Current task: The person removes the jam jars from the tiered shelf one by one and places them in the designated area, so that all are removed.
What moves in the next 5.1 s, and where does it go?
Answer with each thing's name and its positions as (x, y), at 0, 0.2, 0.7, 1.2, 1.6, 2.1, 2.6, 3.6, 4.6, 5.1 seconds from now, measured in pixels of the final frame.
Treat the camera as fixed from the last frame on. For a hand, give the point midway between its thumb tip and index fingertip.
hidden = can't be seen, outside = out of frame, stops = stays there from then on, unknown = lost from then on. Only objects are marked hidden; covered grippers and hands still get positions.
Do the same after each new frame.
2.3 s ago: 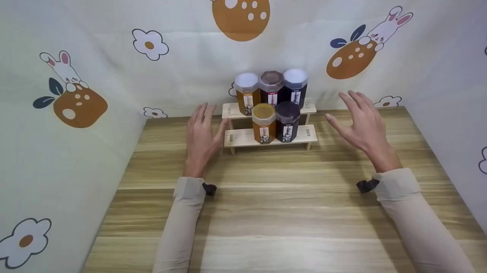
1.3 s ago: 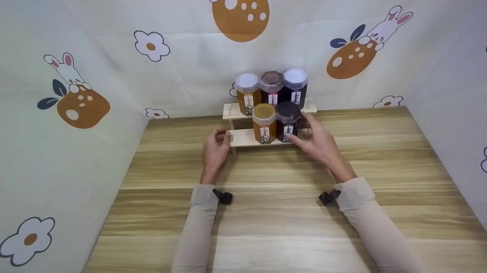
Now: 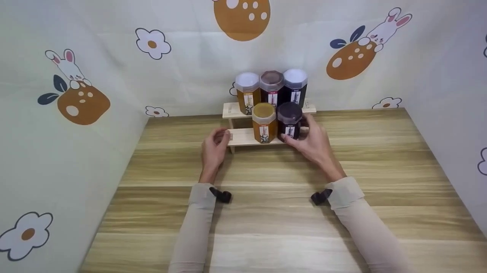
dark jam jar with dark lid: (289, 123) (292, 122) (316, 109) (333, 109) (329, 120) (326, 113) (325, 109) (321, 108) stops
right hand: (287, 127) (291, 127) (313, 115) (332, 114) (328, 125) (326, 119) (324, 116) (329, 104) (285, 118) (264, 124)

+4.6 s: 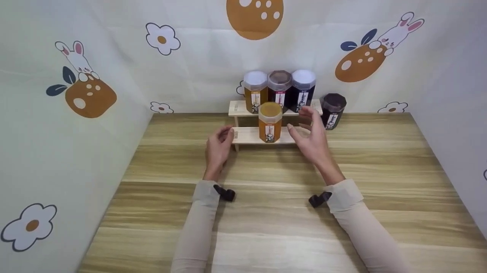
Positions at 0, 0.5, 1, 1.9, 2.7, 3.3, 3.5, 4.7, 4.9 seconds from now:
orange jam jar with yellow lid: (270, 122) (271, 122) (270, 122) (282, 125) (317, 124) (344, 119) (349, 121) (353, 111) (353, 111)
right hand: (291, 118) (270, 124) (267, 128) (280, 130) (315, 128) (342, 123) (347, 125) (350, 118) (350, 118)

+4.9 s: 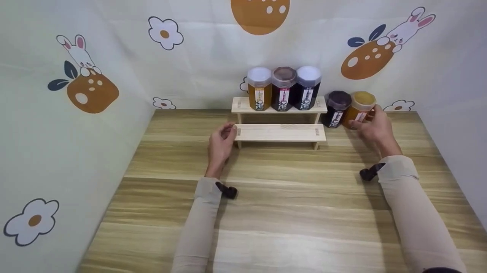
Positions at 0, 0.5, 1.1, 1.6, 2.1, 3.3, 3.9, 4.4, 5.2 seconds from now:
dark jam jar with white lid: (307, 88) (307, 88) (307, 88) (307, 88) (309, 91) (354, 112) (344, 126) (340, 128) (339, 127)
right hand: (355, 116) (355, 114) (341, 93) (305, 96) (305, 100) (346, 118) (342, 130) (338, 132) (335, 109)

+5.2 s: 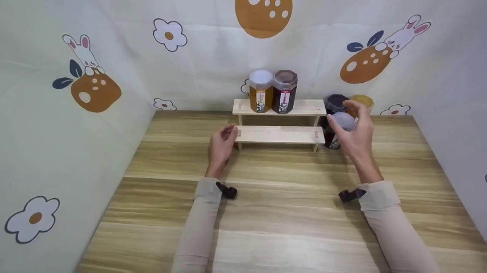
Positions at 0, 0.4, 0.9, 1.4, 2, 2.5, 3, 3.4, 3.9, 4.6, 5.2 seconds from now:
dark red jam jar with brownish lid: (284, 92) (284, 92) (285, 92) (288, 93) (300, 99) (332, 98) (371, 102) (380, 109) (366, 127) stops
right hand: (334, 112) (305, 108) (282, 98) (285, 100) (298, 107) (329, 107) (367, 108) (375, 115) (363, 131) (361, 135) (360, 135)

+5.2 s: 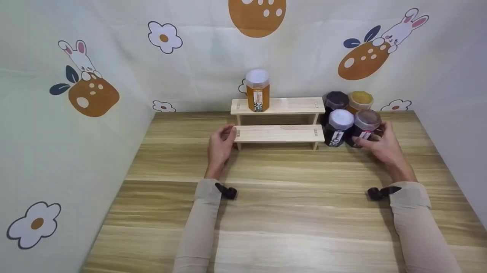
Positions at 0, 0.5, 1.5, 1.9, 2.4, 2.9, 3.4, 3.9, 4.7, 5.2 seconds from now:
orange jam jar with white lid: (258, 90) (258, 90) (258, 90) (258, 91) (258, 90) (266, 90) (303, 91) (336, 93) (395, 96) (412, 106)
right hand: (360, 132) (370, 104) (270, 97) (258, 98) (256, 98) (263, 97) (300, 97) (332, 100) (389, 103) (405, 111)

